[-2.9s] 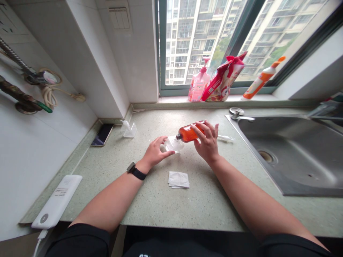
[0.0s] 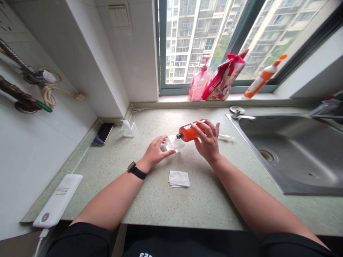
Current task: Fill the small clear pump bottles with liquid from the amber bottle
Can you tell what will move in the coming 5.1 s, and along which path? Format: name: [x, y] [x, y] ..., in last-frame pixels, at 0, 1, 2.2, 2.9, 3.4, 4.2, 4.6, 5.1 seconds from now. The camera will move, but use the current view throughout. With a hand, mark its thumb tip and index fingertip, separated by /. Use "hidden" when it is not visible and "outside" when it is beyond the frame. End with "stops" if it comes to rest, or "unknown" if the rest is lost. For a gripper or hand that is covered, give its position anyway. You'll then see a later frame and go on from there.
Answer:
amber bottle: [190, 132] [190, 132] [190, 132] [190, 132] [190, 132] [190, 133] [191, 132] [196, 129]
small clear square bottle: [172, 144] [172, 144] [172, 144] [172, 144] [172, 144] [172, 144] [172, 141] [169, 137]
left hand: [176, 152]/[170, 138] [176, 152]/[170, 138] [176, 152]/[170, 138] [176, 152]/[170, 138] [176, 152]/[170, 137] [175, 151]/[169, 137] [173, 149]/[167, 135] [167, 143]/[163, 133]
right hand: [197, 136]/[191, 124] [198, 135]/[191, 124] [198, 135]/[191, 124] [198, 136]/[191, 124] [198, 136]/[191, 124] [196, 138]/[191, 124] [192, 138]/[192, 126] [190, 137]/[197, 126]

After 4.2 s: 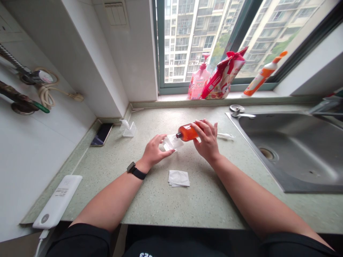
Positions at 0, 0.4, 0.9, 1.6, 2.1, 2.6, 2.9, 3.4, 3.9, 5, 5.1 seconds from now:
amber bottle: [189, 132] [190, 131] [195, 128] [199, 131] stops
small clear square bottle: [171, 143] [171, 140] [168, 136] [164, 133] [167, 138] [172, 142] [168, 135] [167, 135] [178, 150] [172, 143] [172, 141]
folded white tissue: [179, 178] [179, 178] [179, 178] [179, 178] [178, 178] [179, 166] [191, 135] [191, 137] [184, 146] [181, 142] [181, 142]
left hand: [174, 151]/[169, 137] [172, 148]/[167, 135] [167, 142]/[162, 132] [164, 140]/[158, 130] [167, 144]/[161, 132] [171, 150]/[167, 138] [168, 143]/[161, 132] [168, 143]/[160, 131] [177, 159]/[176, 143] [172, 150]/[170, 136] [172, 149]/[169, 136]
right hand: [196, 137]/[190, 123] [191, 137]/[192, 125] [190, 136]/[197, 125] [206, 130]/[214, 117] [177, 176]/[179, 174] [179, 163]/[183, 163] [195, 134]/[198, 129] [197, 136]/[195, 136] [188, 146]/[182, 145] [185, 146]/[178, 143] [185, 146]/[177, 142]

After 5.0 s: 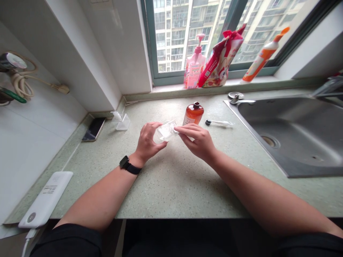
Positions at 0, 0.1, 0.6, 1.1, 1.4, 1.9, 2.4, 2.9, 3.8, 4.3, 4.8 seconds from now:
folded white tissue: [175, 130] [175, 130] [175, 129] [177, 130] [172, 132] [176, 129] [175, 132] [178, 141] [176, 153] stops
black pump head with tube: [218, 124] [218, 124] [218, 124] [218, 124] [218, 124] [218, 124] [218, 124] [218, 124] [217, 122] [232, 104] [229, 93]
left hand: [167, 140]/[163, 125] [167, 139]/[163, 125] [167, 139]/[161, 125] [166, 138]/[158, 124] [166, 138]/[158, 125] [172, 145]/[167, 130] [171, 144]/[166, 129] [164, 135]/[155, 123] [168, 143]/[164, 130] stops
right hand: [180, 134]/[172, 130] [179, 134]/[172, 130] [179, 134]/[171, 131] [179, 134]/[172, 131] [178, 135]/[170, 134] [183, 131]/[175, 129] [180, 136]/[172, 136] [179, 135]/[173, 136] [217, 125]/[222, 118] [228, 109]/[229, 106] [231, 95]/[228, 97]

